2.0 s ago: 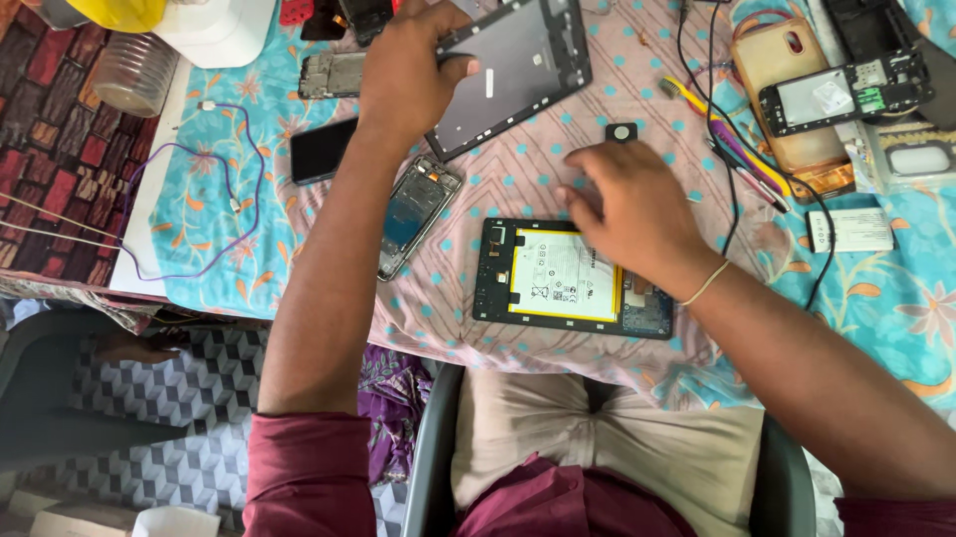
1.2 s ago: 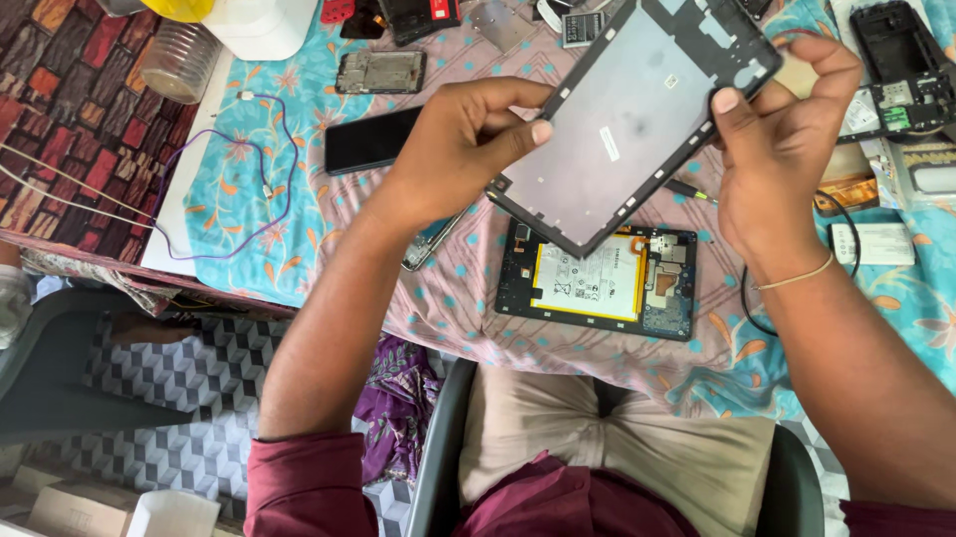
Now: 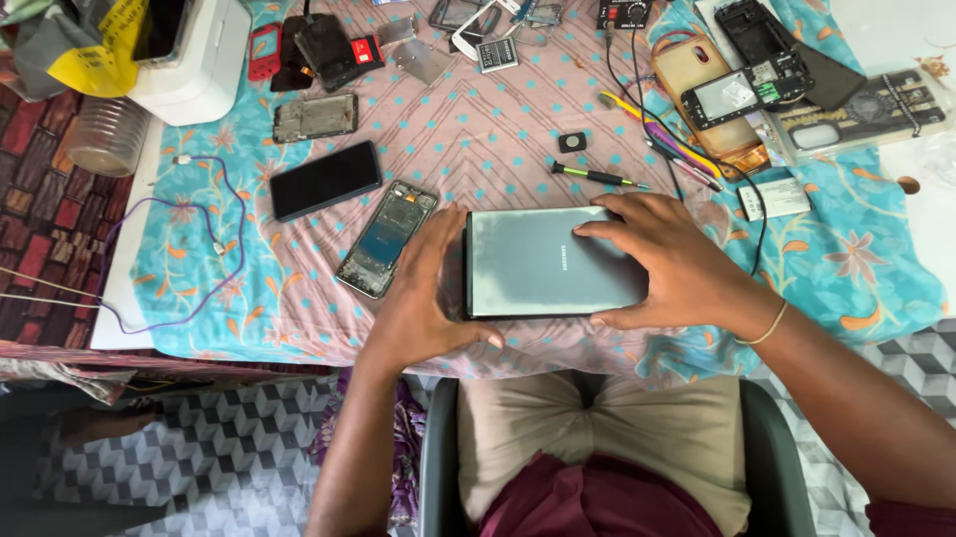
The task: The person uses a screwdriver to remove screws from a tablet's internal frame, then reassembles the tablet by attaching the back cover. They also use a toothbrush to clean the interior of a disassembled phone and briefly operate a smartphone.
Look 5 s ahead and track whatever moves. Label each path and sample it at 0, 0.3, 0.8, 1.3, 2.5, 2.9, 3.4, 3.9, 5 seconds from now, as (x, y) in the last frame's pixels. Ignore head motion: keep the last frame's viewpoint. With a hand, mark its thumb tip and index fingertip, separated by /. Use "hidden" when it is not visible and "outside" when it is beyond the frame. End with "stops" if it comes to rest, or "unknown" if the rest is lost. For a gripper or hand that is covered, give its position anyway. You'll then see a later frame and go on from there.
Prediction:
black tablet body: (556, 268) (550, 267) (550, 265) (550, 267) (546, 262) (551, 260) (540, 256) (543, 247) (543, 265)
left hand: (493, 331)/(447, 211) (490, 326)/(447, 209) (484, 333)/(454, 213) (482, 335)/(455, 220) (491, 294)/(470, 232) (497, 293)/(473, 232) (532, 288)/(521, 228) (538, 274)/(523, 220) (521, 213)/(490, 231)
right hand: (606, 323)/(581, 232) (599, 321)/(575, 234) (590, 330)/(565, 246) (618, 329)/(610, 234) (618, 314)/(609, 246) (618, 310)/(610, 245) (547, 293)/(544, 235) (545, 289)/(566, 220) (549, 240)/(582, 216)

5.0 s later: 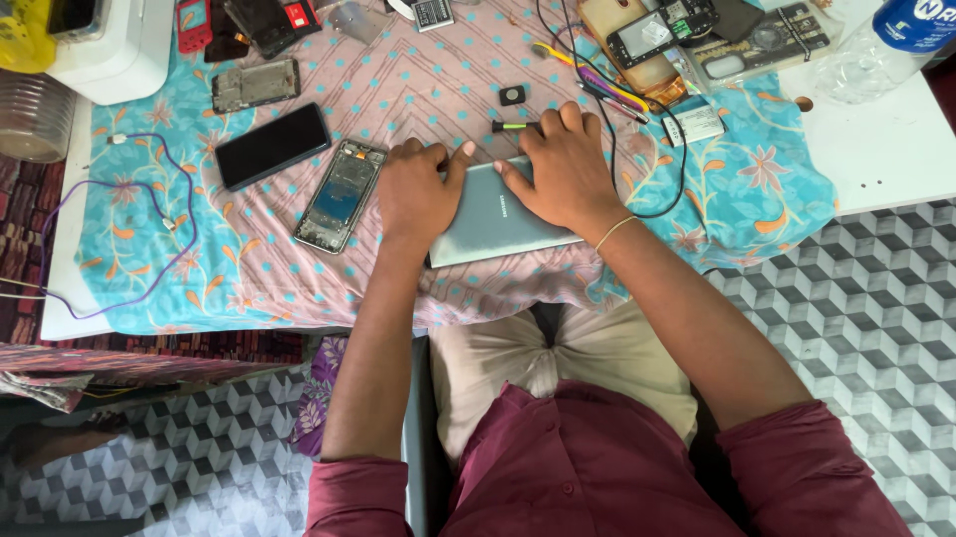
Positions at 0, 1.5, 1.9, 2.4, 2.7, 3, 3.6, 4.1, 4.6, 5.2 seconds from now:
grey Samsung tablet back cover: (499, 209) (510, 204) (466, 215) (486, 197) (519, 227) (519, 216) (522, 222) (529, 229) (521, 217) (533, 208)
black tablet body: (499, 209) (510, 201) (466, 212) (485, 194) (518, 223) (515, 209) (519, 211) (531, 221) (521, 213) (529, 201)
left hand: (470, 147)/(443, 169) (460, 215)/(449, 201) (440, 228)/(425, 206) (436, 220)/(428, 196) (493, 245)/(491, 206) (468, 221)/(459, 193) (496, 234)/(491, 200) (511, 233)/(514, 206) (481, 231)/(471, 207) (462, 227)/(453, 207)
right hand: (499, 170)/(527, 146) (569, 202)/(559, 189) (545, 203)/(541, 186) (541, 197)/(534, 176) (527, 222)/(520, 199) (568, 217)/(557, 197) (562, 213)/(565, 196) (563, 235)/(567, 208) (592, 216)/(591, 200) (619, 202)/(612, 190)

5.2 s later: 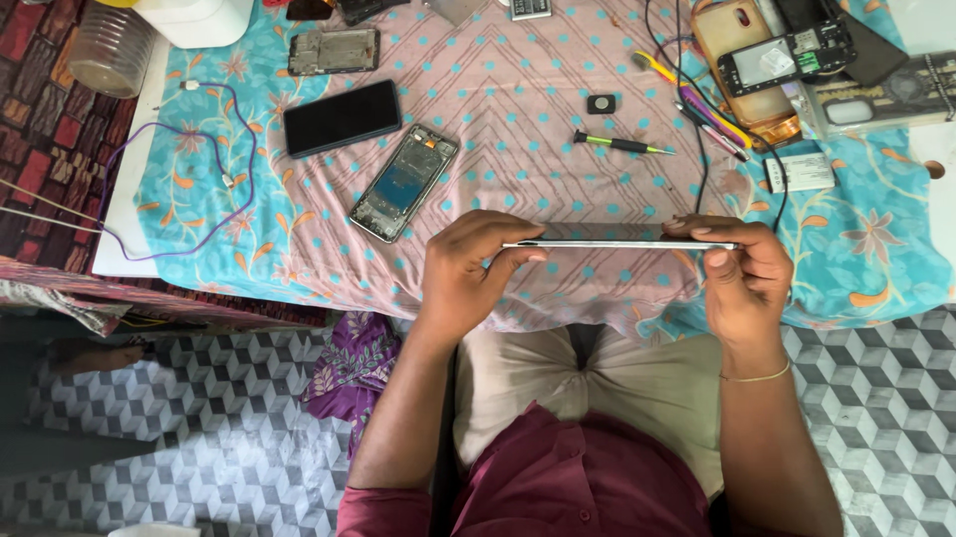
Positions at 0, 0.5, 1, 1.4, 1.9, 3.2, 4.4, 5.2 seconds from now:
grey Samsung tablet back cover: (618, 245) (598, 256) hidden hidden hidden hidden (611, 214) (592, 170)
black tablet body: (615, 236) (597, 242) (596, 241) (595, 268) (599, 270) (633, 272) (611, 213) (592, 170)
left hand: (539, 252)/(535, 229) (542, 268)/(535, 241) (539, 273)/(547, 258) (562, 301)/(556, 269) (604, 331)/(601, 292) (578, 283)/(598, 262) (599, 234)/(593, 200) (547, 180)/(501, 122)
right hand: (715, 255)/(707, 239) (667, 255)/(673, 245) (658, 271)/(659, 246) (655, 265)/(642, 251) (620, 304)/(615, 284) (672, 307)/(678, 272) (651, 225)/(656, 219) (647, 164)/(685, 114)

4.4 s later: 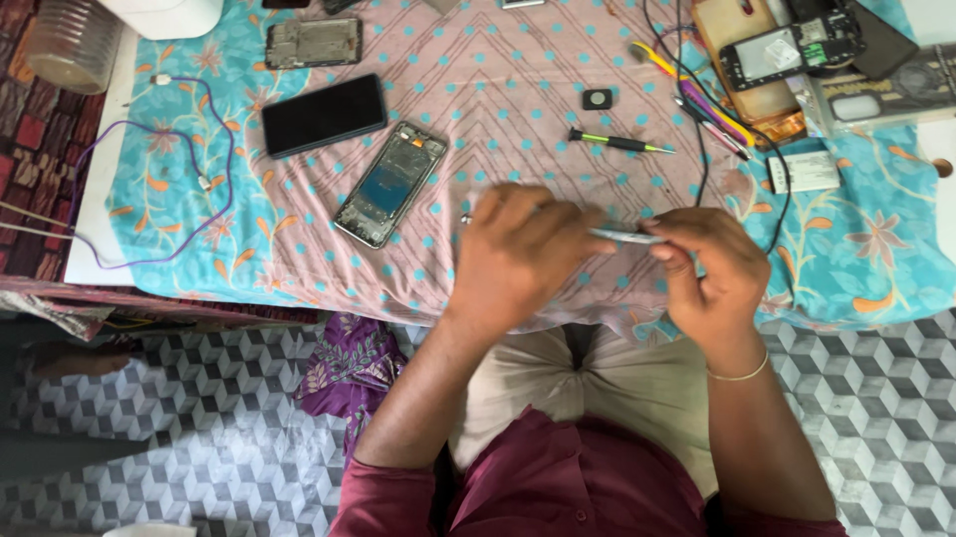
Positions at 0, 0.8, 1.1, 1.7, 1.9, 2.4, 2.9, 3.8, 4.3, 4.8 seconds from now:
grey Samsung tablet back cover: (609, 234) (589, 168) (565, 198) (457, 58) (471, 38) (516, 52) (503, 60) stops
black tablet body: (609, 233) (589, 168) (565, 198) (457, 58) (471, 38) (516, 52) (503, 60) stops
disassembled phone with blue interior: (390, 182) (390, 182) (390, 182) (390, 182) (390, 182) (390, 182) (390, 182) (400, 187) (520, 227) (513, 237)
left hand: (597, 248)/(590, 212) (540, 179)/(487, 113) (486, 146)/(481, 127) (430, 88)/(410, 80) (488, 73)/(447, 56) (596, 84)/(553, 86) (485, 176)/(470, 122) (415, 217)/(361, 136) (505, 265)/(501, 172) (501, 275)/(500, 192)
right hand: (655, 234)/(661, 227) (651, 157)/(695, 98) (627, 173)/(656, 116) (639, 175)/(653, 139) (634, 178)/(645, 148) (624, 182)/(627, 158) (601, 198)/(614, 152) (604, 198)/(620, 159) (626, 191)/(631, 159) (597, 115)/(607, 83)

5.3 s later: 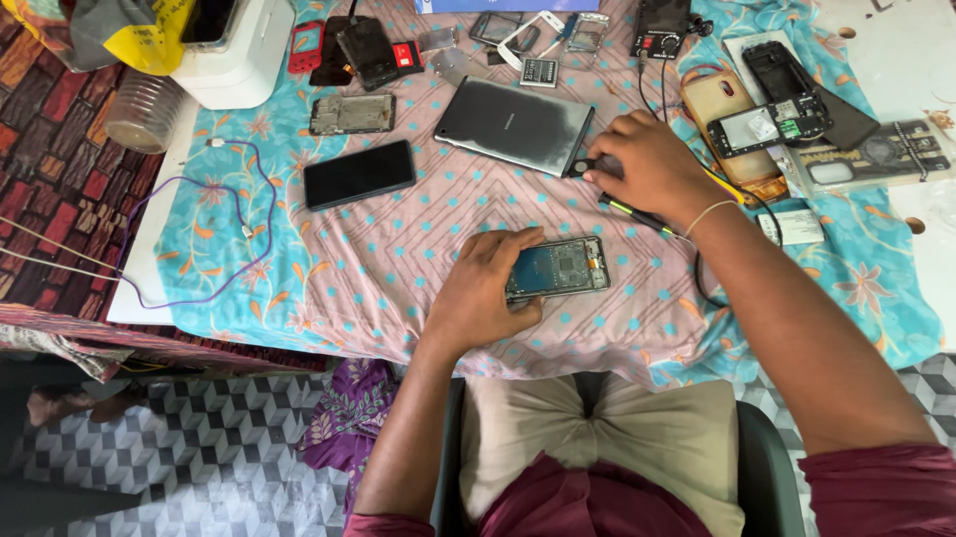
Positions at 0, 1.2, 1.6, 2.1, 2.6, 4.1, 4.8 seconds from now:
disassembled phone with blue interior: (548, 270) (568, 259) (569, 253) (571, 254) (571, 255) (565, 245) (565, 249)
green and black screwdriver: (642, 218) (642, 218) (642, 186) (634, 156) (624, 160) (701, 117) (648, 153)
yellow and purple toothbrush: (700, 151) (700, 151) (700, 151) (700, 151) (700, 151) (700, 151) (677, 153)
left hand: (535, 304)/(537, 232) (558, 296)/(562, 225) (558, 292)/(572, 242) (559, 293)/(575, 258) (559, 294)/(575, 253) (553, 283)/(557, 244) (552, 288)/(557, 248)
right hand: (591, 181)/(599, 160) (617, 194)/(623, 165) (630, 220)/(608, 179) (624, 205)/(600, 151) (613, 218)/(591, 153) (699, 151)/(711, 107) (682, 168)/(691, 162)

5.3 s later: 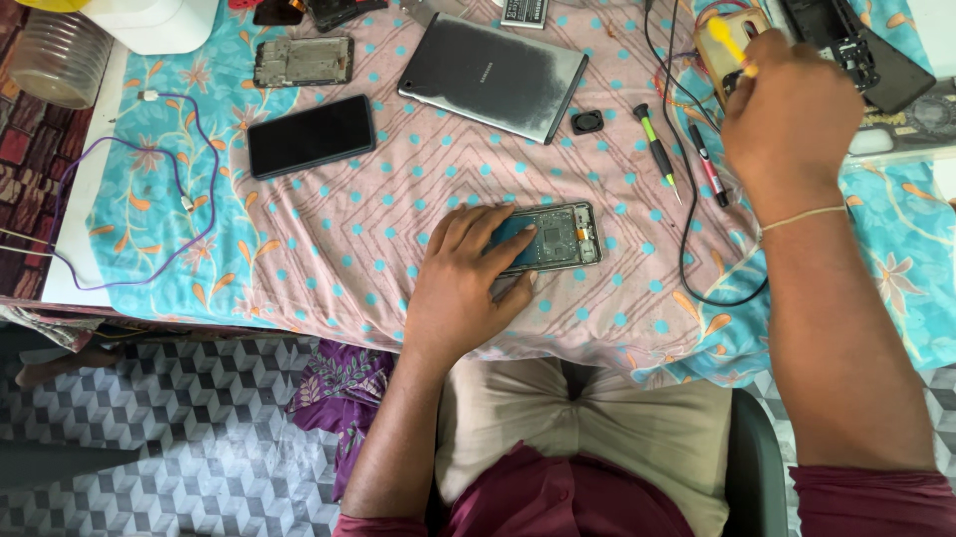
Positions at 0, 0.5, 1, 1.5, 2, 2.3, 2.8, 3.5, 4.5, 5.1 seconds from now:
yellow and purple toothbrush: (745, 64) (596, 195) (614, 198) (602, 191) (604, 203) (607, 208) (601, 214) (609, 219) (603, 218) (590, 211)
left hand: (523, 280)/(528, 233) (526, 266)/(516, 222) (527, 268)/(520, 222) (528, 268)/(523, 223) (530, 268)/(522, 224) (529, 266)/(521, 223) (526, 268)/(520, 222) (501, 271)/(522, 228) (502, 281)/(520, 225) (503, 279)/(521, 225)
right hand: (748, 84)/(757, 65) (593, 213)/(582, 197) (613, 212)/(601, 198) (600, 210)/(593, 195) (607, 221)/(596, 203) (609, 225)/(599, 208) (606, 232)/(600, 215) (616, 234)/(609, 220) (611, 243)/(597, 231) (601, 232)/(594, 218)

